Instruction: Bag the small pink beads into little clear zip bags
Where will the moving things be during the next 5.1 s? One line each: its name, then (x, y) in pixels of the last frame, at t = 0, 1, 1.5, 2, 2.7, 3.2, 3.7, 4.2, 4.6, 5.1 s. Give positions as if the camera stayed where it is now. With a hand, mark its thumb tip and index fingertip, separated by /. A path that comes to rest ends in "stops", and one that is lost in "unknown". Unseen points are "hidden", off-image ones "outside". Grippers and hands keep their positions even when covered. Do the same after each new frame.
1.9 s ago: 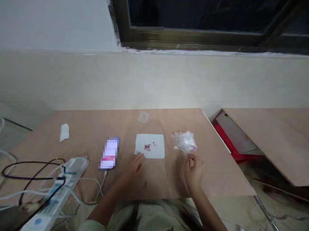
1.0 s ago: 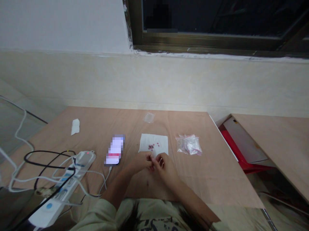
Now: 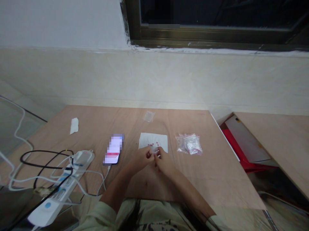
small clear zip bag: (154, 150) (145, 148) (146, 147) (148, 146) (151, 146) (154, 151) (155, 152) (155, 155) (154, 154) (149, 122)
left hand: (154, 155)/(149, 159) (139, 144)/(140, 147) (140, 143)/(138, 145) (141, 142)/(138, 144) (143, 145)/(144, 144) (150, 145)/(150, 149) (154, 146)/(152, 151) (154, 147)/(153, 152) (149, 145)/(148, 150) (138, 138)/(139, 142)
right hand: (155, 154)/(154, 155) (152, 147)/(152, 150) (153, 147)/(154, 150) unknown

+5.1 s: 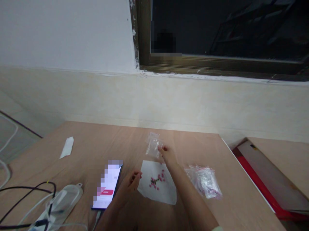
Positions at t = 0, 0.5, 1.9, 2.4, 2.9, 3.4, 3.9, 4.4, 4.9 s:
small clear zip bag: (154, 148) (153, 139) stops
small clear zip bag: hidden (202, 178) (158, 196) (158, 201) (159, 198) (153, 184) (148, 180) (149, 180) (153, 180)
left hand: (141, 174)/(142, 177) (139, 179)/(140, 182) (163, 207)/(155, 207) (157, 195)/(153, 203) (158, 206)/(154, 214) (145, 185)/(145, 190) (141, 180)/(140, 183) (142, 178)/(139, 182) (145, 176)/(143, 179)
right hand: (159, 147)/(159, 152) (200, 177)/(205, 173) (159, 196)/(160, 202) (163, 197)/(163, 205) (163, 197)/(159, 195) (162, 183)/(163, 181) (156, 183)/(157, 186) (157, 182)/(158, 184) (159, 181)/(160, 184)

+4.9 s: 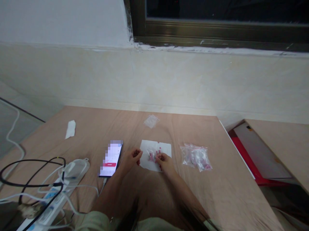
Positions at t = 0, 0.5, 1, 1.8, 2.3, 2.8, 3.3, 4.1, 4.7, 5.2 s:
small clear zip bag: (150, 155) (151, 154) (152, 155) (153, 155) (153, 155) (152, 154) (154, 155) (157, 173) (159, 177) (152, 164)
left hand: (143, 152)/(141, 155) (145, 151)/(142, 153) (150, 155)/(149, 155) (152, 153)/(149, 154) (151, 153)/(148, 155) (151, 153)/(149, 153) (148, 153)/(148, 147) (150, 164)/(150, 167) (155, 166)/(155, 170) (147, 153)/(147, 156)
right hand: (156, 156)/(157, 159) (156, 156)/(157, 159) (156, 156)/(157, 159) (156, 155)/(157, 158) (155, 154)/(156, 158) (154, 155)/(155, 158) (160, 155)/(158, 157) (162, 166)/(164, 168) (159, 165)/(159, 167) (156, 162)/(159, 167)

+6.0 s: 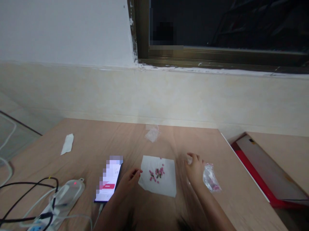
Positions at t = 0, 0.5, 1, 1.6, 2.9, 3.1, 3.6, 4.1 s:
small clear zip bag: hidden hidden (199, 169) (214, 184) (160, 180) (161, 180) (159, 178) (158, 178)
left hand: (140, 171)/(142, 175) (145, 137)/(149, 130) (150, 129)/(152, 129) (155, 145)/(157, 146) (161, 178)/(159, 186) (163, 184)/(159, 188) (158, 180)/(155, 184) (154, 178)/(153, 180)
right hand: (187, 158)/(188, 154) (187, 161)/(190, 155) (197, 169)/(200, 163) (213, 182)/(211, 179) (161, 174)/(161, 179) (162, 178)/(162, 183) (163, 180)/(164, 184) (164, 174)/(160, 170)

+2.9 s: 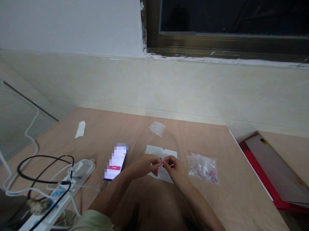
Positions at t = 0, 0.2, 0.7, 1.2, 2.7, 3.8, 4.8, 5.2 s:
small clear zip bag: (162, 166) (163, 166) (161, 165) (161, 165) (156, 161) (162, 161) (163, 166) (163, 170)
left hand: (163, 164)/(160, 171) (164, 169)/(160, 173) (160, 166)/(156, 169) (156, 163)/(155, 165) (150, 157)/(146, 159) (146, 161)/(145, 159) (162, 158)/(162, 163) (158, 159)/(158, 165)
right hand: (162, 161)/(163, 165) (163, 164)/(163, 168) (165, 166)/(165, 170) (166, 161)/(162, 158) (162, 160)/(162, 166) (170, 155)/(168, 159) (167, 158)/(168, 161) (168, 160)/(168, 163)

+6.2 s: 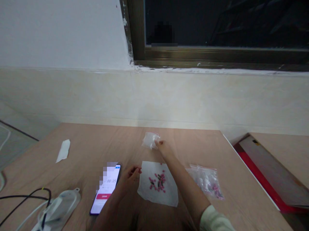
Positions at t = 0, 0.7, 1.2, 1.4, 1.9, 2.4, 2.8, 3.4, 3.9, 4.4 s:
small clear zip bag: hidden (205, 184) (194, 186) (188, 188) (159, 189) (159, 193) (159, 193) (161, 188) (155, 183) (150, 184)
left hand: (140, 169)/(141, 171) (142, 183)/(143, 184) (141, 188)/(143, 187) (152, 187)/(154, 179) (159, 188)/(152, 191) (161, 194)/(157, 198) (160, 199)/(154, 204) (161, 195)/(156, 201) (147, 179)/(147, 183) (142, 182)/(140, 184)
right hand: (155, 140)/(156, 143) (208, 185)/(207, 181) unknown

